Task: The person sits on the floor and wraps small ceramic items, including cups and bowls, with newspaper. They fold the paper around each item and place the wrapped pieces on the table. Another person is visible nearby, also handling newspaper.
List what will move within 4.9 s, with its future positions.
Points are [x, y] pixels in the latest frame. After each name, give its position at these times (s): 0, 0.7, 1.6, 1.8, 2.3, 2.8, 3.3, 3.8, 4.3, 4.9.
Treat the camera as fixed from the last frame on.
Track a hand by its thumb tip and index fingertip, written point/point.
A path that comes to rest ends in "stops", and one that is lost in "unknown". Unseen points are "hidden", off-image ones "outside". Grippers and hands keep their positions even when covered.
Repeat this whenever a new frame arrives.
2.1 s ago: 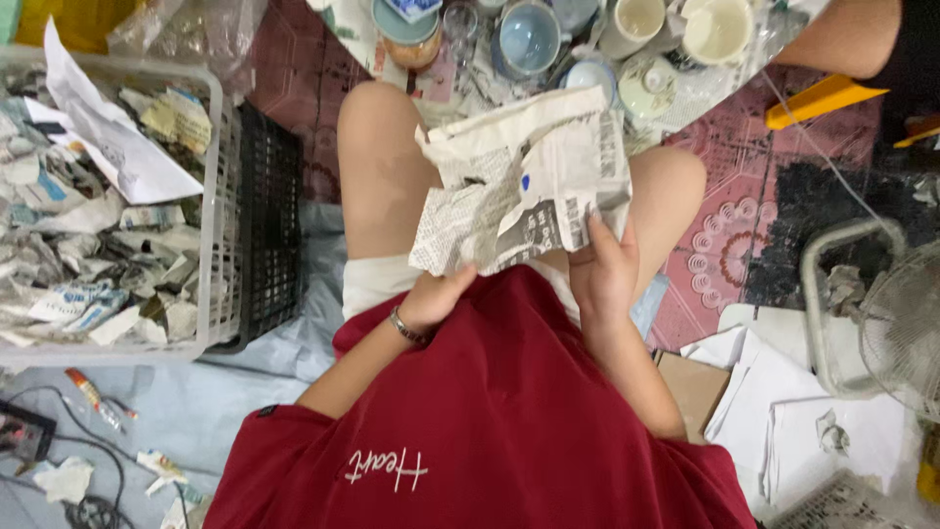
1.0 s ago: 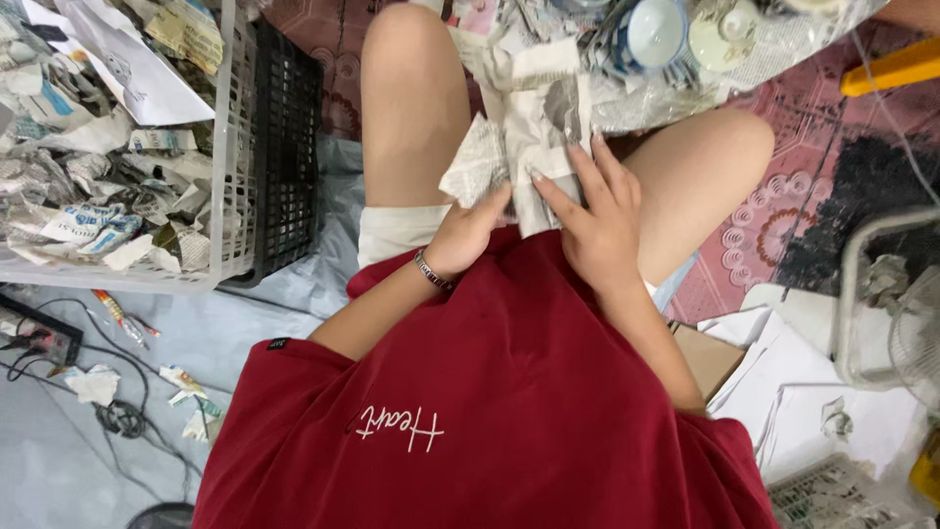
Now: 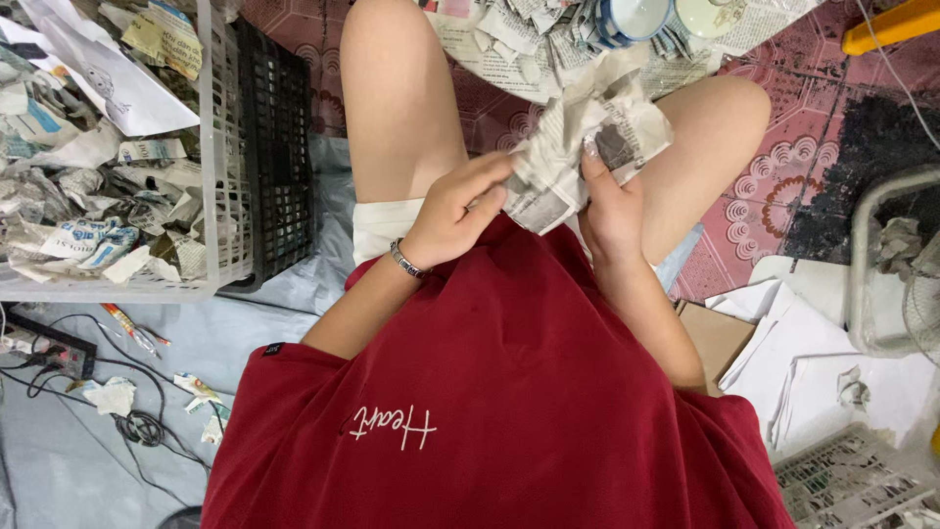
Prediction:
newspaper sheet with dark photo: [587, 140] [552, 162] [547, 159] [536, 166] [532, 231] [546, 174] [532, 218] [529, 154] [542, 142] [553, 138]
left hand: [499, 189]/[511, 163] [531, 213]/[529, 176] [538, 211]/[523, 189] [526, 209]/[526, 181] [521, 269]/[523, 244] [517, 215]/[513, 211] [509, 190]/[528, 191] [520, 159]/[519, 140] [534, 133]/[528, 100] [536, 138]/[535, 116]
right hand: [590, 155]/[593, 124] [557, 178]/[556, 156] [537, 174]/[619, 110] [530, 190]/[604, 114] [544, 235]/[547, 157] [545, 222]/[550, 176] [547, 211]/[540, 205] [565, 176]/[559, 118] [559, 140]/[555, 136] [569, 137]/[567, 132]

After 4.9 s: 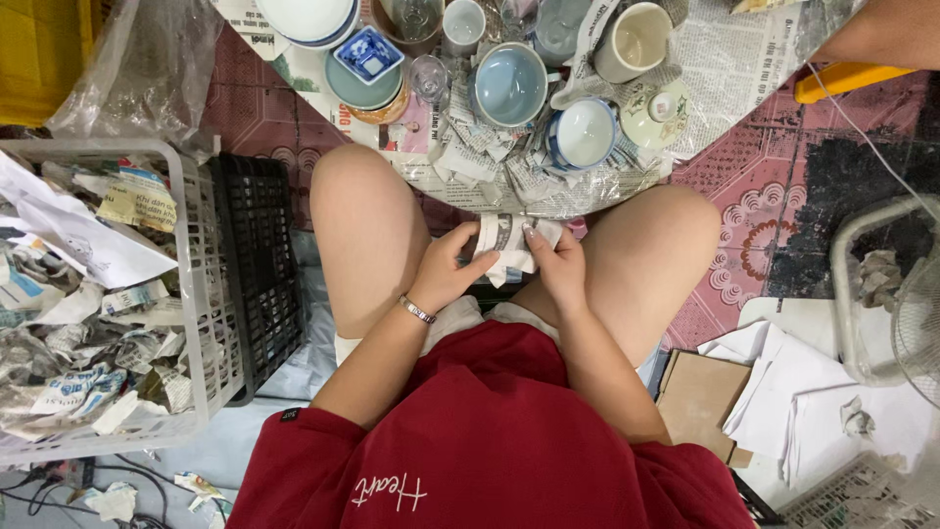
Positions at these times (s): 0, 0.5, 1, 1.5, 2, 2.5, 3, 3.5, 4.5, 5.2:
newspaper sheet with dark photo: [514, 244] [505, 261] [502, 255] [503, 256] [506, 251] [510, 290] [559, 191] [567, 136] [557, 174] hidden
blue and white ceramic cup: [583, 134] [583, 134] [583, 134] [583, 134] [583, 134] [583, 134] [596, 126] [638, 122] [587, 119] [577, 131]
left hand: [495, 257]/[492, 232] [494, 259]/[499, 246] [493, 254]/[493, 246] [494, 255]/[498, 250] [491, 253]/[495, 241] [511, 285]/[495, 278] [539, 192]/[548, 189] [554, 136]/[558, 140] [537, 182]/[534, 158] [486, 213]/[499, 204]
right hand: [532, 235]/[530, 228] [521, 249]/[518, 240] [524, 244]/[517, 236] [528, 235]/[519, 231] [535, 231]/[530, 223] [515, 266]/[512, 262] [572, 174]/[574, 147] [624, 157]/[630, 147] [571, 162]/[573, 145] [536, 171]/[558, 140]

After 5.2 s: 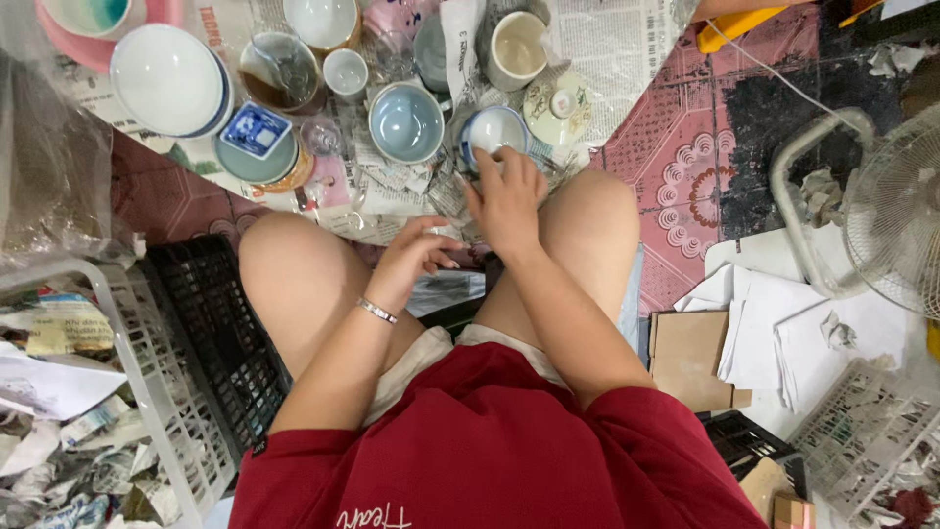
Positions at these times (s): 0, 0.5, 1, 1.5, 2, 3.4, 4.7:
tall white cup with black lettering: hidden hidden outside [488, 302] [458, 352] [461, 334] [666, 71]
newspaper sheet with blue headline: hidden hidden outside [490, 283] [457, 326] [460, 346] [395, 272]
left hand: [432, 238]/[443, 223] [442, 244]/[450, 225] [439, 236]/[450, 226] [394, 279]/[421, 257] [470, 355]/[418, 291] [418, 307]/[452, 297] [378, 295]/[391, 276]
right hand: [467, 185]/[479, 151] outside outside [547, 287]/[555, 269] [475, 347]/[480, 318] [505, 302]/[519, 258] [636, 79]/[682, 57]

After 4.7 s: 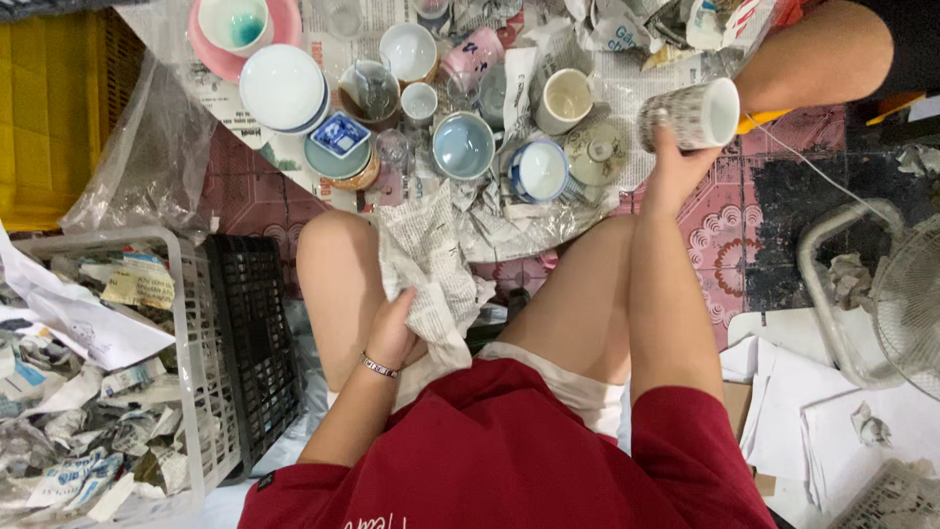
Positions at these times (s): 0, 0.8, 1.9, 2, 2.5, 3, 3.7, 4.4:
tall white cup with black lettering: [690, 116] [654, 102] [648, 98] stops
newspaper sheet with blue headline: [430, 272] [437, 258] [489, 254] [490, 238] [450, 270] [416, 292] [478, 288] [470, 290]
left hand: [412, 288]/[425, 275] [426, 276]/[437, 259] [396, 303]/[413, 254] [399, 297]/[424, 256] [410, 273]/[439, 255] [426, 277]/[485, 256] [414, 311]/[414, 278] [420, 306]/[413, 296]
right hand: [664, 125]/[707, 111] [614, 124]/[682, 102] [515, 292]/[507, 275] [523, 291]/[509, 274] [486, 314]/[476, 297] [481, 310]/[462, 295] [536, 295]/[550, 247] [555, 281]/[558, 273]

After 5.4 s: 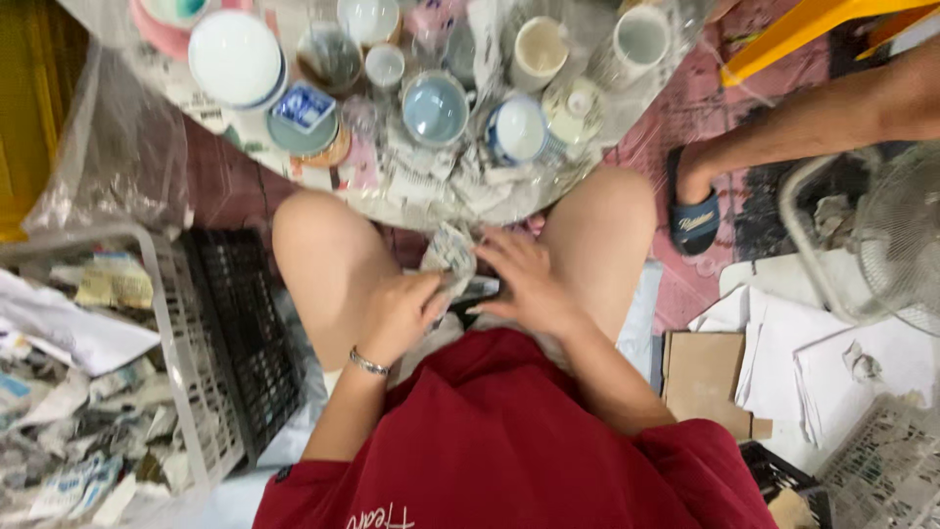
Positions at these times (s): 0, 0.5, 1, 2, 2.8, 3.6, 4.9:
newspaper sheet with blue headline: [452, 262] [449, 271] [438, 283] [479, 226] [495, 276] [489, 294] [480, 328]
left hand: [444, 295]/[440, 282] [461, 300]/[454, 289] [468, 313]/[468, 296] [443, 290]/[436, 255] [443, 288]/[445, 272] [430, 262]/[430, 244] [425, 297]/[433, 268]
right hand: [481, 308]/[477, 245] [481, 300]/[474, 259] [484, 306]/[476, 237] [511, 255]/[504, 259] [519, 276]/[510, 262] [517, 276]/[514, 271] [517, 301]/[505, 291]

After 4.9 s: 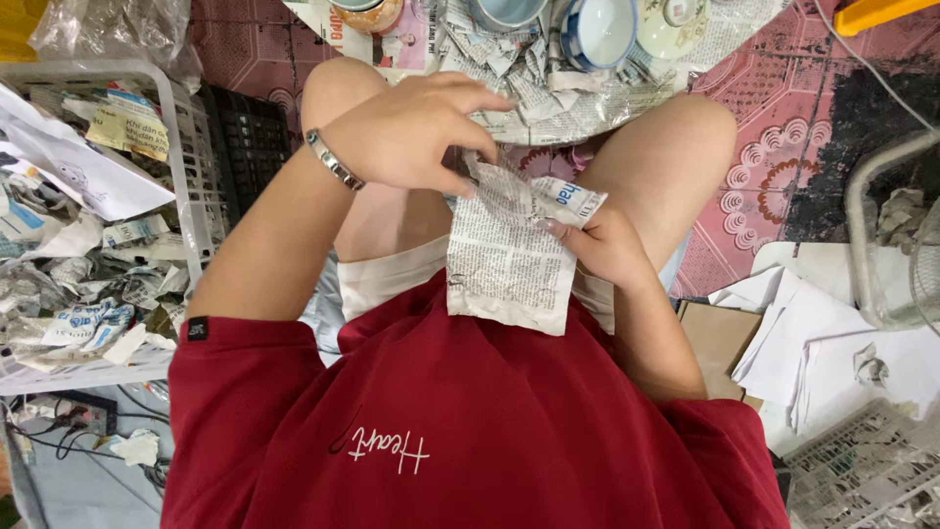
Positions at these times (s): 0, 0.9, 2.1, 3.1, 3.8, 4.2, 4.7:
newspaper sheet with blue headline: [514, 247] [512, 231] [537, 241] [510, 185] [523, 206] [538, 185] [526, 232]
left hand: [467, 198]/[483, 167] [466, 175]/[468, 157] [492, 188]/[508, 171] [476, 182]/[479, 156] [499, 207]/[492, 149] [500, 197]/[504, 189] [486, 212]/[501, 200]
right hand: [556, 229]/[545, 215] [568, 216]/[556, 192] [572, 238]/[573, 224] [584, 193]/[597, 153] [563, 208]/[553, 187] [544, 216]/[579, 131] [560, 218]/[558, 216]

